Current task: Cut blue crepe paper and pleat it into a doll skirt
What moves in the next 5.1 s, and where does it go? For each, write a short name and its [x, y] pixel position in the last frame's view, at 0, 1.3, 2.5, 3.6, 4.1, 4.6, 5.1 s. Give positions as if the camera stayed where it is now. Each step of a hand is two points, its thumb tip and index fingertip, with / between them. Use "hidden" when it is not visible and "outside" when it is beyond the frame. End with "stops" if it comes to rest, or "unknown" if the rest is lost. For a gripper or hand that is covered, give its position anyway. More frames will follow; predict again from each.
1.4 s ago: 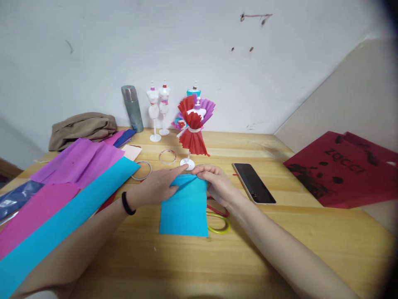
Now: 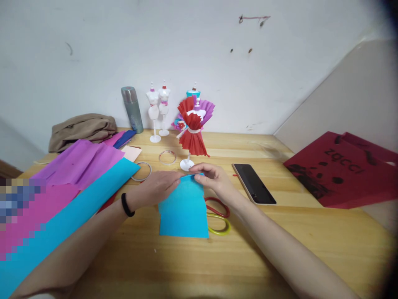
left hand: [179, 182]/[186, 178] [182, 187]/[183, 177] [181, 181]/[174, 183] [185, 179]/[176, 184] [174, 170]/[168, 177] [180, 175]/[174, 182] [181, 178]/[182, 171]
right hand: [193, 177]/[191, 173] [189, 180]/[195, 191] [191, 180]/[192, 185] [192, 180]/[192, 184] [209, 166]/[207, 162] [195, 178]/[194, 176] [196, 176]/[196, 176]

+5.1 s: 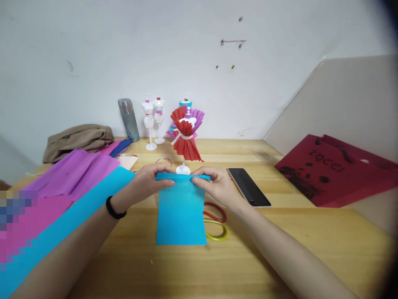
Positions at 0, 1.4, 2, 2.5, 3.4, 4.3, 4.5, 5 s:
left hand: [175, 183]/[177, 175] [171, 171]/[171, 167] [173, 173]/[172, 170] [176, 179]/[177, 169] [172, 176]/[172, 176] [176, 183]/[172, 191] [174, 185]/[170, 193] [176, 181]/[171, 182]
right hand: [190, 179]/[190, 180] [198, 170]/[196, 165] [195, 171]/[193, 169] [193, 173]/[188, 168] [193, 176]/[187, 176] [183, 188]/[179, 180] [185, 184]/[182, 185] [191, 175]/[196, 180]

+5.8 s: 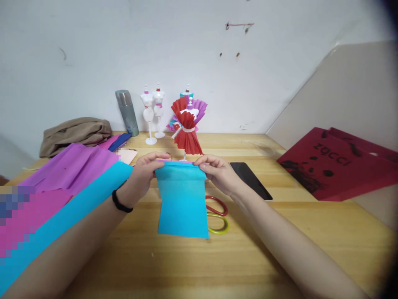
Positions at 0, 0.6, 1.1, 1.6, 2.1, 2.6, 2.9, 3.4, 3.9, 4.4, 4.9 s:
right hand: [198, 165]/[197, 166] [197, 169]/[196, 164] [195, 166]/[194, 159] [196, 163]/[194, 161] [199, 162]/[197, 165] [198, 161]/[197, 162] [199, 161]/[197, 159] [199, 161]/[197, 160] [200, 161]/[197, 158] [203, 164]/[199, 160] [198, 163]/[197, 163]

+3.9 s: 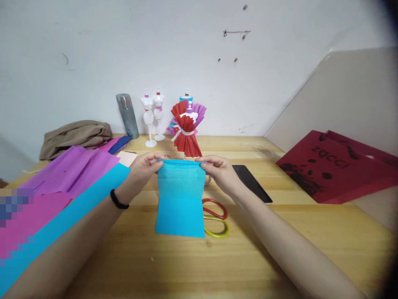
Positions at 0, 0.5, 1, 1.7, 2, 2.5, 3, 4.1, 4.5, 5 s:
left hand: [166, 163]/[166, 161] [167, 166]/[167, 161] [169, 165]/[166, 165] [171, 170]/[169, 163] [171, 168]/[169, 162] [169, 165]/[169, 162] [168, 165]/[168, 163] [166, 163]/[167, 164] [168, 165]/[167, 162] [169, 165]/[167, 166]

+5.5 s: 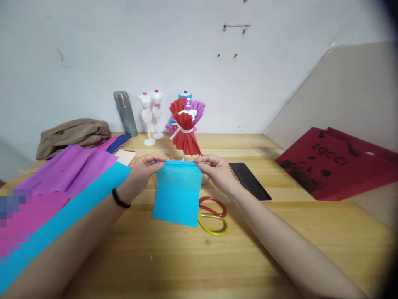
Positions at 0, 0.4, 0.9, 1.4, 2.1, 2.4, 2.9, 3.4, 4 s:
small blue crepe paper piece: [177, 193] [176, 192] [175, 190] [179, 194] [179, 202] stops
left hand: [166, 164]/[166, 161] [168, 166]/[167, 160] [166, 163]/[168, 162] [168, 167]/[167, 170] [184, 184]/[187, 177] [177, 180]/[176, 183] [176, 182]/[174, 185] [175, 182]/[168, 183] [179, 188]/[181, 177]
right hand: [197, 164]/[196, 162] [194, 168]/[194, 162] [194, 166]/[193, 163] [196, 165]/[198, 170] [190, 178]/[191, 182] [191, 177]/[192, 182] [182, 187]/[184, 177] [185, 182]/[184, 185] [185, 181]/[184, 185]

